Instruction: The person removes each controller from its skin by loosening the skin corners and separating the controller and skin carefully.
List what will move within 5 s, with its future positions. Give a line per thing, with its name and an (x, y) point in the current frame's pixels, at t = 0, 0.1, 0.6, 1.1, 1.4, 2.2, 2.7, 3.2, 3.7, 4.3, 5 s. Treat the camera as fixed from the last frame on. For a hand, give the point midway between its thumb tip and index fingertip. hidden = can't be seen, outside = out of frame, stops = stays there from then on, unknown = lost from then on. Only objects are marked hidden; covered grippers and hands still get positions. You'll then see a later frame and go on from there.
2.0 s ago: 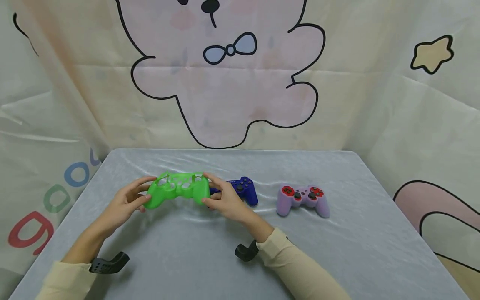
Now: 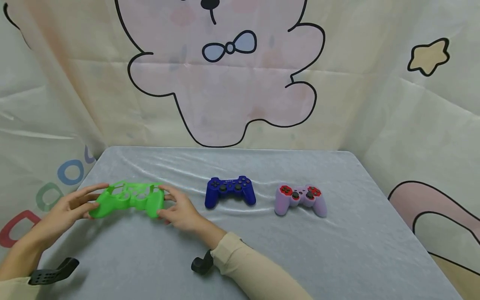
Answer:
left hand: (104, 194) (104, 194) (101, 195) (106, 198) (108, 200) (104, 202) (103, 201) (101, 197) (106, 189) (139, 186) (187, 193)
right hand: (158, 200) (156, 201) (153, 201) (154, 200) (155, 201) (156, 200) (159, 204) (170, 207) (192, 205) (219, 196) (243, 190)

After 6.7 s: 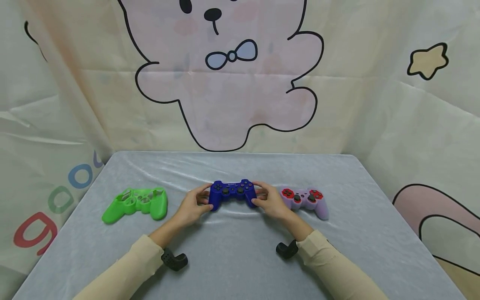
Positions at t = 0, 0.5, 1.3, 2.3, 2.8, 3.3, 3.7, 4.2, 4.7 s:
blue game controller: (233, 191) (226, 190) (205, 193) (191, 197) stops
left hand: (214, 196) (207, 195) (187, 197) (174, 202) (175, 202) (175, 202) (175, 203) (175, 203) (178, 200)
right hand: (255, 192) (250, 192) (230, 195) (216, 200) stops

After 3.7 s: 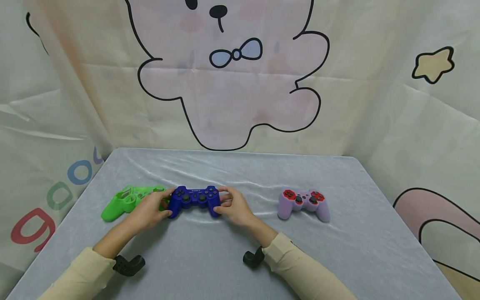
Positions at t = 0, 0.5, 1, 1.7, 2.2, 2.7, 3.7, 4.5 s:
left hand: (176, 201) (176, 202) (179, 199) (180, 194) (188, 183) (198, 178) (241, 186) (266, 194)
right hand: (218, 201) (218, 200) (218, 198) (223, 193) (227, 186) (237, 185) (274, 182) (301, 185)

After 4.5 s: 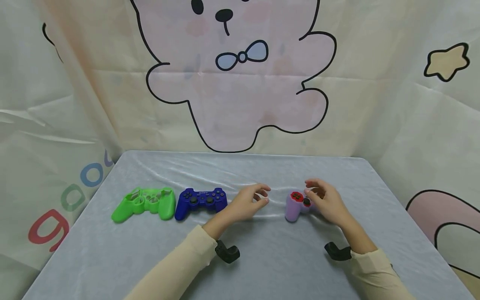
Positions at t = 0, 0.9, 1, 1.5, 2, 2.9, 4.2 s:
red controller in purple skin: (306, 202) (310, 201) (310, 201) (306, 196) (298, 186) (292, 192) (296, 205)
left hand: (273, 196) (293, 206) (294, 205) (289, 196) (279, 189) (273, 192) (287, 197)
right hand: (309, 187) (332, 195) (332, 195) (327, 189) (318, 179) (312, 185) (314, 199)

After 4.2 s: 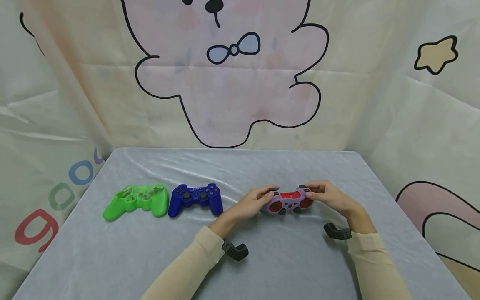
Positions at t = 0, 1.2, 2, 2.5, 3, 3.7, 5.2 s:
left hand: (280, 191) (282, 196) (278, 199) (276, 199) (275, 197) (271, 196) (271, 189)
right hand: (306, 193) (306, 197) (306, 197) (305, 197) (304, 193) (304, 192) (300, 184)

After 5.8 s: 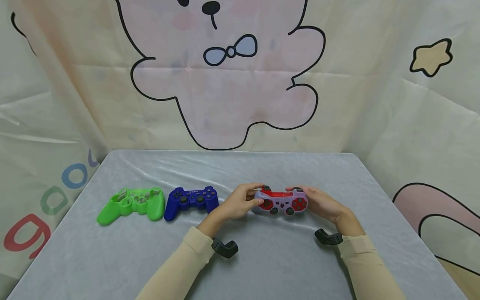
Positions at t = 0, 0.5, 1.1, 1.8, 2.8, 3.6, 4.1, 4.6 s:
red controller in purple skin: (281, 202) (281, 204) (281, 207) (280, 206) (281, 212) (278, 205) (275, 202) (279, 209)
right hand: (297, 191) (299, 197) (299, 203) (304, 202) (304, 216) (304, 207) (304, 203) (300, 213)

